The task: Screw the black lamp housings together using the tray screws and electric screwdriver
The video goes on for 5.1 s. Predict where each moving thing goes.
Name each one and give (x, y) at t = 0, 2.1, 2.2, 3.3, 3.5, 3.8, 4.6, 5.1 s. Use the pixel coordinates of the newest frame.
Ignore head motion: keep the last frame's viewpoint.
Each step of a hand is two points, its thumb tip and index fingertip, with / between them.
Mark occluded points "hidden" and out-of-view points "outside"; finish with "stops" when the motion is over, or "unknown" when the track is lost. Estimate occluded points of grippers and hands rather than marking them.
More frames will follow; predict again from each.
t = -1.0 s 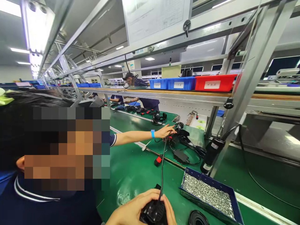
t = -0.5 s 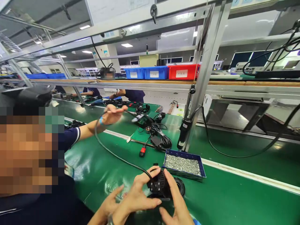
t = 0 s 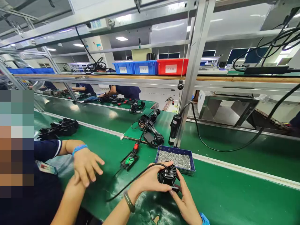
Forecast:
left hand: (168, 191)/(171, 163) (172, 154)/(169, 157) (171, 154)/(168, 157) (151, 191)/(157, 191) (155, 180)/(160, 179) (160, 181)/(161, 183) (165, 179)/(164, 179) (149, 147)/(151, 149)
right hand: (172, 188)/(174, 170) (179, 186)/(173, 176) (178, 188)/(173, 176) (175, 189)/(179, 193) (175, 189)/(179, 192) (174, 188)/(178, 191) (173, 188)/(179, 194) (180, 163)/(180, 169)

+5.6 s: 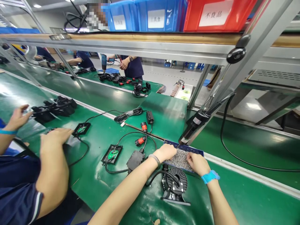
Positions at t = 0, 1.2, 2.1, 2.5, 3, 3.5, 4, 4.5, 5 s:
black electric screwdriver: (195, 126) (195, 126) (195, 126) (195, 126) (193, 128) outside hidden hidden hidden
left hand: (171, 159)/(173, 157) (172, 172)/(169, 168) (155, 171)/(171, 177) (174, 191)/(170, 170) (157, 205)/(151, 186) (186, 210)/(170, 166) (185, 210)/(175, 176) (186, 211)/(176, 178) (186, 211)/(176, 179)
right hand: (188, 157)/(188, 161) (185, 171)/(182, 174) (184, 179)/(179, 170) (186, 183)/(181, 171) (187, 131)/(189, 121) unknown

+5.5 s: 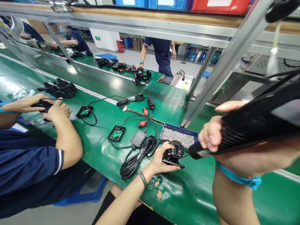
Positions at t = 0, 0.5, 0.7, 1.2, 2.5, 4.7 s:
black electric screwdriver: (251, 122) (198, 115) (191, 117) (187, 118) (190, 107) hidden
left hand: (181, 170)/(174, 150) (183, 173)/(176, 148) (184, 173)/(177, 148) (185, 173)/(178, 149) (187, 164)/(179, 149) (183, 166)/(175, 146)

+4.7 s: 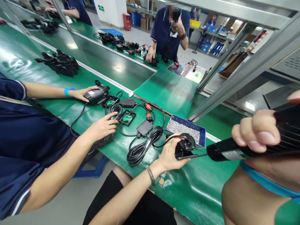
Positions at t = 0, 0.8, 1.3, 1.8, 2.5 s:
black finned lamp housing with cable: (185, 146) (185, 133) (179, 146) (179, 149) (178, 149)
left hand: (190, 159)/(184, 140) (191, 137)/(185, 119) (188, 159)/(181, 141) (182, 153)/(190, 140) (182, 159)/(187, 143)

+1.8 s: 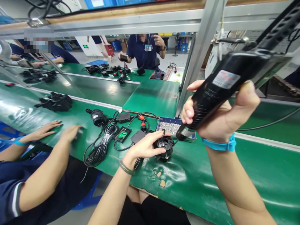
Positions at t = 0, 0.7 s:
black electric screwdriver: (216, 92) (203, 97)
left hand: (168, 150)/(173, 135) (172, 155)/(174, 140)
right hand: (256, 75)/(191, 89) (229, 81)/(173, 110)

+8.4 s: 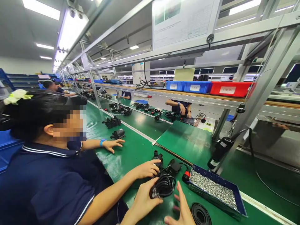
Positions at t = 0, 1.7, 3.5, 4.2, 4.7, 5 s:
black finned lamp housing with cable: (158, 160) (204, 214) (214, 203) stops
coiled black cable bundle: (163, 186) outside outside stops
left hand: (161, 200)/(162, 180) (205, 217)/(205, 202) (209, 185)/(205, 181) (203, 196)/(206, 198) (210, 203)/(208, 204) (207, 203)/(206, 203)
right hand: (168, 216)/(173, 185) outside (214, 191)/(218, 196) (236, 195)/(233, 196) (235, 215)/(236, 217) (234, 218)/(232, 219)

